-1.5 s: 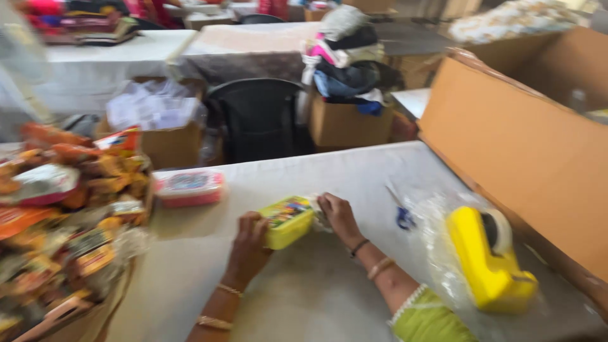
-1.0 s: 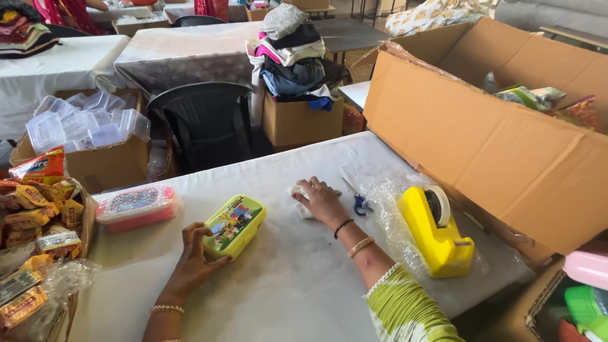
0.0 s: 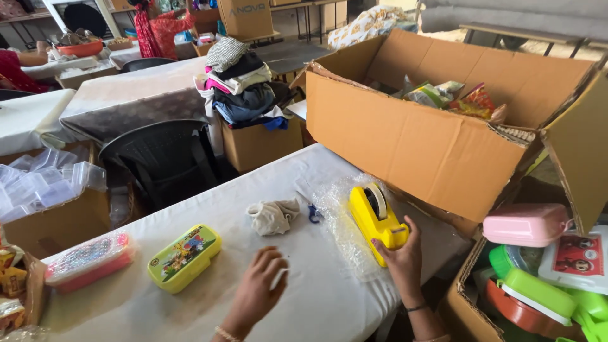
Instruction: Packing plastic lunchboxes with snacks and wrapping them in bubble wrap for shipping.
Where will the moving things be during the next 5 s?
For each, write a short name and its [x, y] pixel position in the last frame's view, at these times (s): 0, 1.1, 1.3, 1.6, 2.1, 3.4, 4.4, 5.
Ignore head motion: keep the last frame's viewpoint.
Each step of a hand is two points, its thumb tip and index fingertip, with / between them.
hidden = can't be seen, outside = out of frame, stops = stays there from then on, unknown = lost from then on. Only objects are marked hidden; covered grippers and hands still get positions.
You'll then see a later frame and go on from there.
yellow tape dispenser: [377, 220] [390, 218] [391, 217] [386, 217] [389, 222] [385, 238] stops
clear bubble wrap sheet: [344, 220] [336, 208] [325, 214] [324, 213] [308, 221] [257, 254] [195, 341] outside
left hand: [286, 273]/[283, 267] [323, 221]/[325, 220] [295, 227]/[301, 226] [333, 237]/[323, 224] [259, 216]/[264, 212] [238, 294]/[220, 267] [133, 341]/[136, 317] outside/[130, 325]
right hand: [375, 239]/[408, 217] [400, 236]/[423, 227] [400, 236]/[423, 227] [393, 236]/[417, 224] [393, 235]/[417, 227] [273, 212]/[267, 199] [246, 276]/[249, 262] [252, 293]/[254, 270]

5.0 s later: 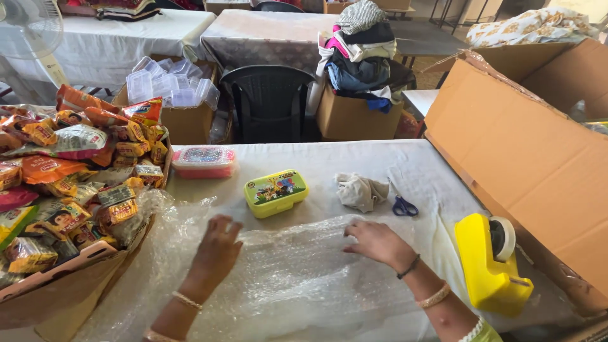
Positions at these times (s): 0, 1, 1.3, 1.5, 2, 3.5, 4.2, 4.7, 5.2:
yellow-green cartoon lunchbox: [275, 193] [275, 193] [275, 193] [275, 193] [273, 191] [326, 221] [335, 212] [330, 214] [330, 214]
clear bubble wrap sheet: [275, 271] [277, 257] [279, 262] [274, 269] [265, 259] [265, 259] [268, 247] [260, 252] [231, 260]
blue-handled scissors: [401, 201] [401, 201] [401, 201] [401, 201] [401, 201] [401, 201] [401, 201] [406, 199] [428, 220]
left hand: [243, 246]/[241, 225] [247, 255]/[237, 221] [249, 254]/[238, 221] [250, 255]/[243, 221] [252, 256]/[246, 224] [257, 246]/[253, 225] [283, 275]/[279, 237] [267, 286]/[261, 250] [263, 302]/[271, 276]
right hand: [342, 249]/[346, 230] [386, 194]/[388, 193] [397, 181]/[399, 181] [341, 179]/[342, 179] [284, 186]/[298, 178] [345, 258]/[340, 209] [345, 247]/[352, 206] [412, 192]/[413, 186] [425, 231]/[430, 214]

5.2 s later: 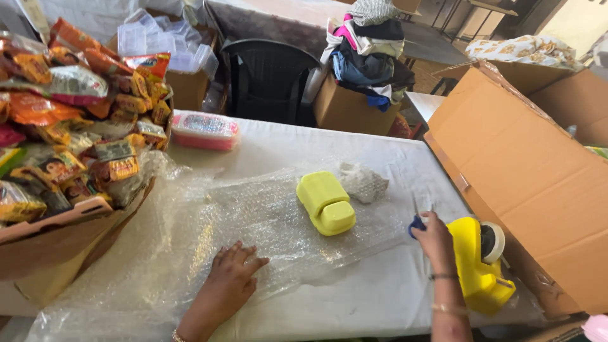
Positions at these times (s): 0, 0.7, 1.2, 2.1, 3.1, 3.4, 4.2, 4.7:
clear bubble wrap sheet: [223, 237] [225, 250] [222, 249] [210, 252] [212, 246] stops
blue-handled scissors: [417, 219] [346, 307] [329, 317] [315, 305] [315, 307] [313, 306] [313, 307] [310, 299]
left hand: [253, 283]/[264, 258] [277, 292]/[275, 285] [275, 292]/[275, 291] [277, 297]/[276, 295] [279, 299]/[278, 297] stops
right hand: [415, 230]/[422, 214] [356, 322]/[338, 306] [335, 319]/[320, 325] [316, 305]/[306, 312] [316, 308]/[307, 315] [316, 305]/[306, 315] [313, 312]/[306, 316] [309, 302]/[303, 307]

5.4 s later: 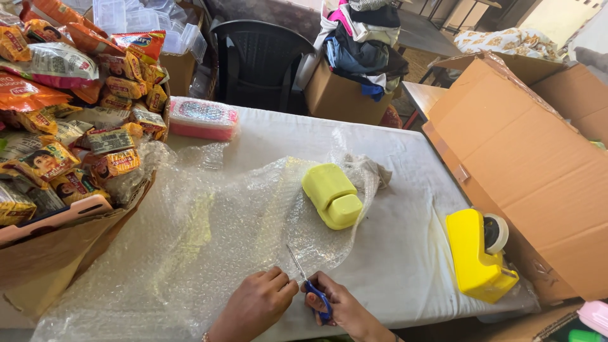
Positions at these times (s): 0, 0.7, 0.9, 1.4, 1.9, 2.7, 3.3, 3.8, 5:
blue-handled scissors: [309, 284] [305, 270] [303, 265] [302, 257] [300, 249] [298, 241] [296, 234] [294, 226] [289, 213]
right hand: [310, 290]/[308, 296] [306, 275]/[301, 280] [304, 272]/[301, 275] [302, 264]/[300, 267] [299, 256]/[296, 259] [297, 247]/[298, 252] [293, 243]/[296, 245] [292, 233]/[294, 236] [288, 219]/[291, 221]

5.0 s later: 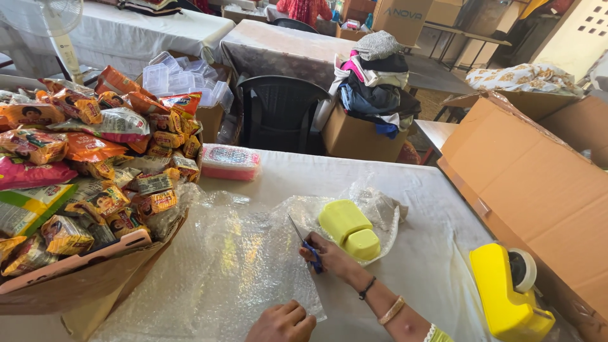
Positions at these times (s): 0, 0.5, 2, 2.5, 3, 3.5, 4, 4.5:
clear bubble wrap sheet: [235, 271] [235, 270] [234, 269] [235, 270] [240, 260] [229, 258] [232, 258] [234, 256]
blue-handled scissors: [304, 244] [310, 249] [305, 237] [302, 231] [301, 228] [303, 225] stops
left hand: [305, 327]/[304, 324] [304, 327]/[302, 324] [305, 329]/[300, 327] [307, 330]/[302, 327] [289, 299]/[290, 287] [280, 206]/[280, 199] [281, 190]/[279, 202] [280, 189]/[279, 199]
right hand: [304, 250]/[306, 252] [308, 256]/[310, 261] [302, 246]/[306, 247] [295, 235]/[302, 240] [295, 232]/[300, 238] [299, 230]/[302, 236] [297, 228]/[303, 235] [294, 226]/[300, 232]

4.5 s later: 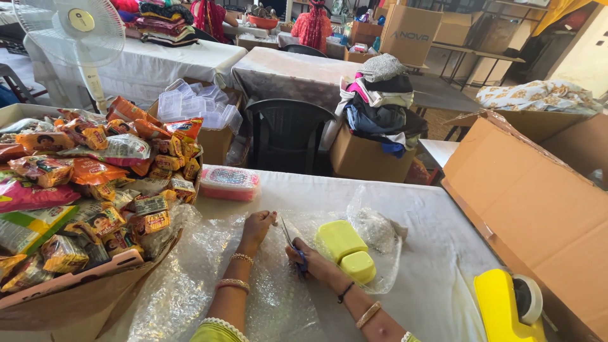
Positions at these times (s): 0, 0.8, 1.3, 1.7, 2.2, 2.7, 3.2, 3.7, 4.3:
clear bubble wrap sheet: [228, 280] [231, 282] [231, 281] [231, 280] [233, 279] [239, 293] [241, 292] [241, 304] [242, 299]
blue-handled scissors: [292, 247] [289, 239] [289, 239] [290, 240] [292, 238] [292, 237] [388, 269] [413, 291] [445, 319]
left hand: [276, 213]/[275, 222] [277, 217]/[279, 225] [276, 218]/[279, 227] [273, 215]/[277, 224] [274, 216]/[277, 224] [276, 220]/[278, 229] [280, 213]/[282, 218] [298, 233]/[295, 210] [219, 330]/[202, 299]
right hand: [285, 251]/[292, 257] [282, 243]/[290, 247] [282, 242]/[288, 245] [281, 245]/[292, 248] [283, 240]/[291, 248] [292, 233]/[293, 242] [375, 281]/[369, 270] [438, 291]/[434, 280] [359, 329]/[358, 303]

